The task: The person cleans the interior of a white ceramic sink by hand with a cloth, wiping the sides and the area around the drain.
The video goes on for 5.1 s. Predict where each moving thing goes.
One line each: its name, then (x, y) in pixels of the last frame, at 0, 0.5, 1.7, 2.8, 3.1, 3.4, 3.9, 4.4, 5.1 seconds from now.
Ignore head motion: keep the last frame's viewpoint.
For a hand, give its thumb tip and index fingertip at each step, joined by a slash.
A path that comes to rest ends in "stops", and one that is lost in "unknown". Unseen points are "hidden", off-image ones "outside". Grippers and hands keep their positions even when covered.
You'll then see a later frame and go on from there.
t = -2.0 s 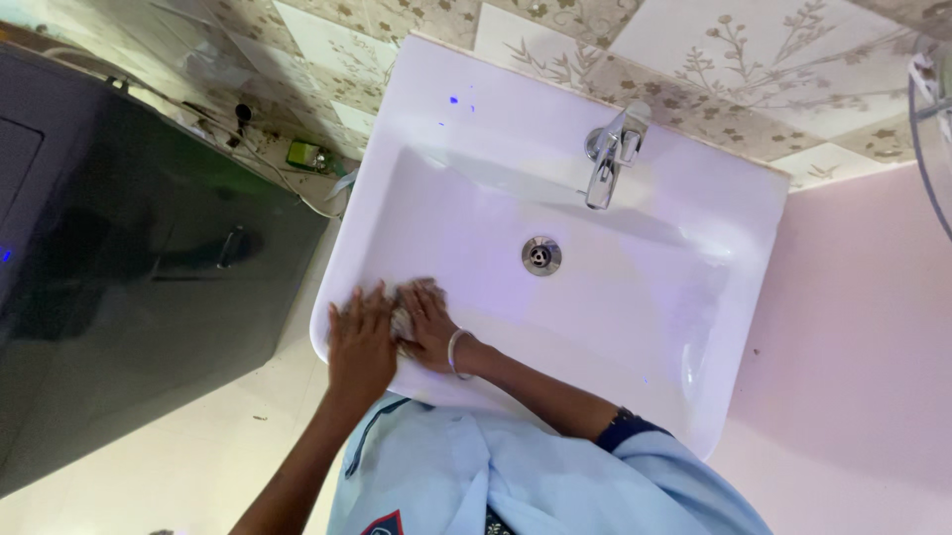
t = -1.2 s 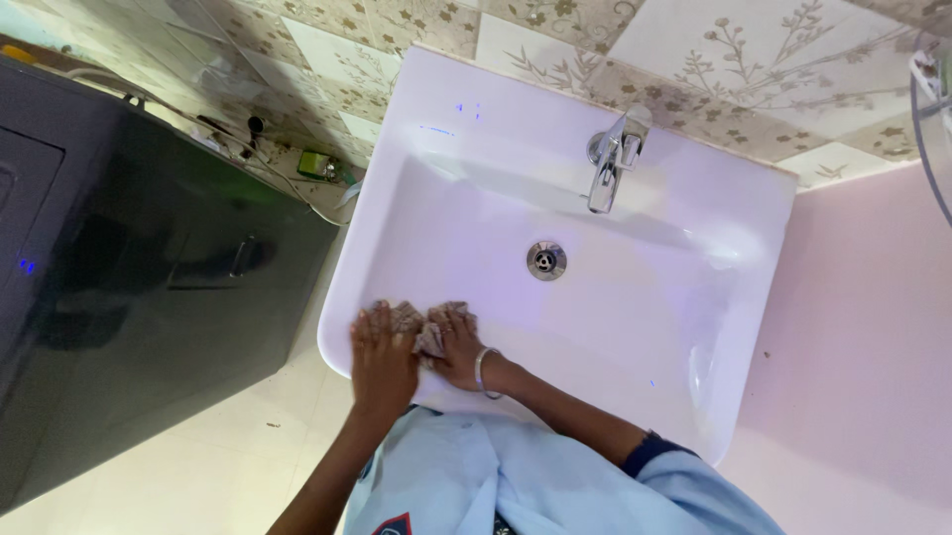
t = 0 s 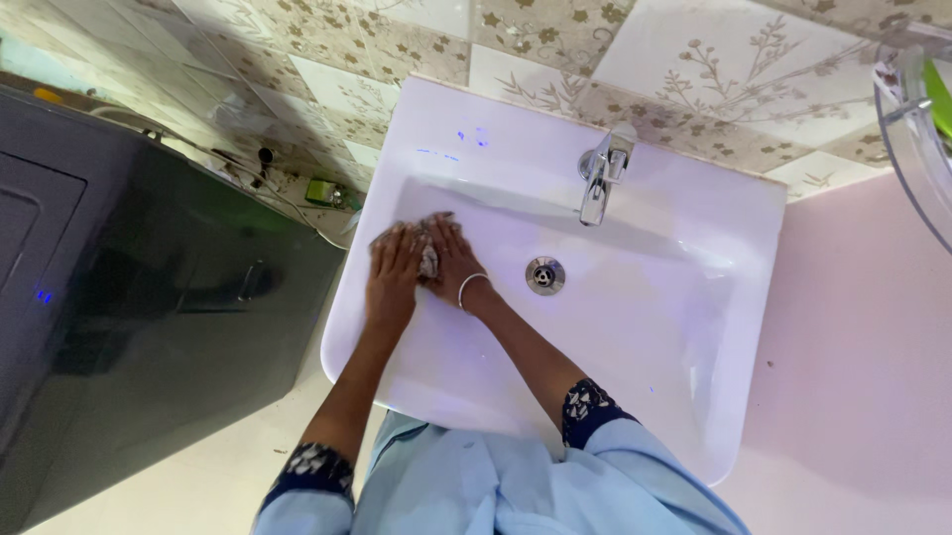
crumpled grey-brown cleaning cloth: (428, 257) (443, 357) (403, 274) (469, 258) (461, 341) (379, 300) (488, 307) (414, 255) (386, 306)
left hand: (406, 279)/(421, 241) (425, 373)/(430, 342) (378, 295)/(388, 250) (453, 276)/(465, 242) (437, 356)/(449, 325) (361, 318)/(372, 278) (467, 327)/(482, 296) (399, 270)/(407, 231) (374, 323)/(381, 285)
right hand: (422, 284)/(434, 225) (446, 383)/(448, 334) (398, 295)/(402, 237) (466, 283)/(479, 232) (458, 365)/(465, 319) (385, 322)/(381, 266) (483, 333)/(495, 286) (411, 279)/(413, 226) (392, 333)/(393, 274)

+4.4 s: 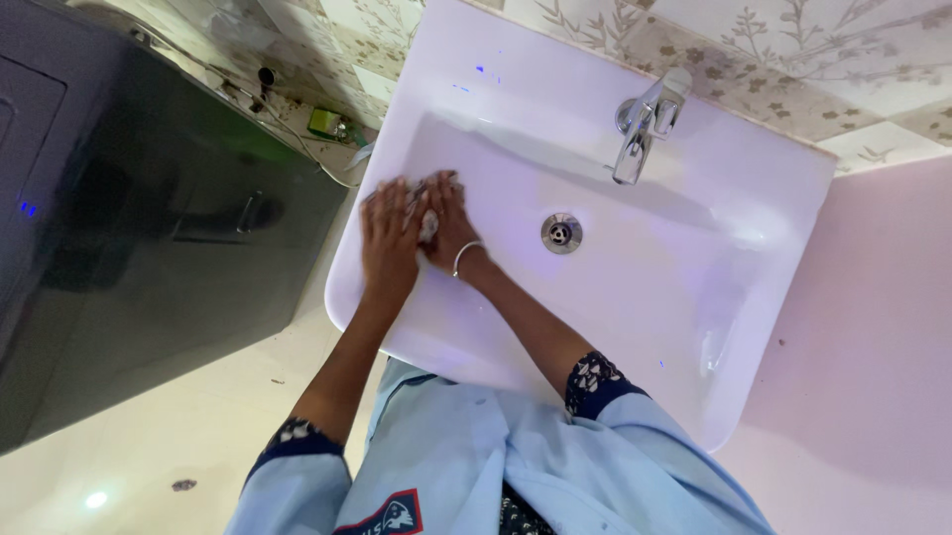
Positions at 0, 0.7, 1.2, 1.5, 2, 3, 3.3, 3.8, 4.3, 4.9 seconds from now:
crumpled grey-brown cleaning cloth: (427, 220) (393, 272) (497, 273) (406, 298) (501, 239) (484, 295) (409, 250) (496, 286) (456, 188) (382, 265)
left hand: (411, 234)/(423, 194) (381, 290)/(391, 251) (474, 291)/(495, 254) (390, 312)/(403, 277) (478, 251)/(494, 219) (466, 305)/(474, 268) (395, 267)/(399, 227) (474, 299)/(489, 262) (442, 205)/(449, 164) (361, 283)/(371, 237)
right hand: (420, 244)/(428, 188) (397, 299)/(403, 238) (483, 298)/(504, 246) (414, 322)/(412, 265) (490, 262)/(507, 213) (482, 318)/(488, 265) (407, 273)/(408, 212) (488, 306)/(499, 256) (439, 211)/(453, 151) (394, 292)/(391, 228)

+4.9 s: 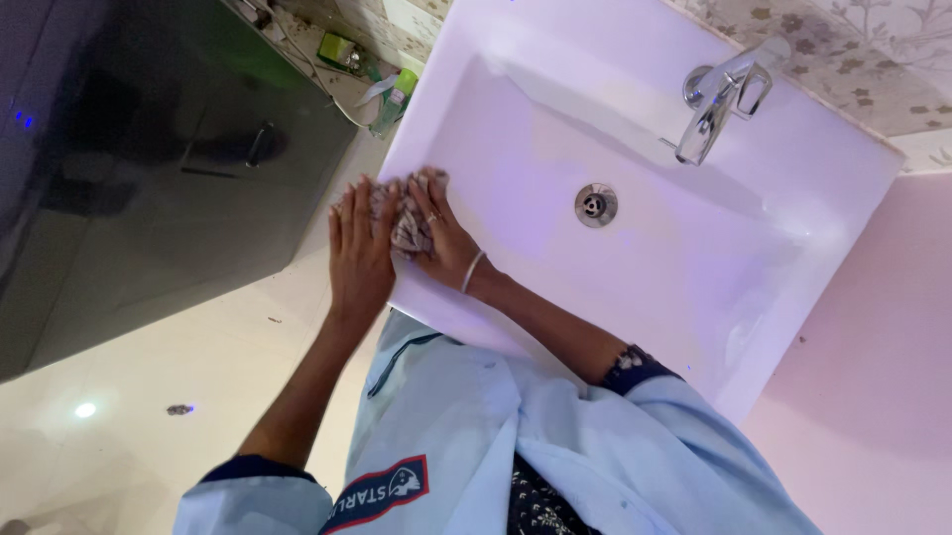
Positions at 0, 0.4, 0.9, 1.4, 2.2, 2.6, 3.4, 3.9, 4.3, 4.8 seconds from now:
crumpled grey-brown cleaning cloth: (408, 223) (508, 136) (433, 258) (528, 179) (527, 155) (447, 257) (504, 281) (582, 256) (554, 223) (599, 295)
left hand: (385, 240)/(400, 191) (491, 135)/(497, 93) (425, 275)/(428, 227) (511, 194)/(523, 147) (506, 170)/(521, 125) (439, 278)/(440, 230) (486, 299)/(494, 264) (557, 271)/(572, 237) (539, 243)/(559, 202) (579, 304)/(602, 270)
right hand: (417, 252)/(421, 184) (493, 170)/(506, 110) (433, 287)/(434, 227) (517, 207)/(539, 153) (515, 183)/(533, 132) (448, 284)/(451, 230) (499, 308)/(499, 260) (572, 276)/(594, 232) (554, 240)/(575, 198) (587, 312)/(621, 278)

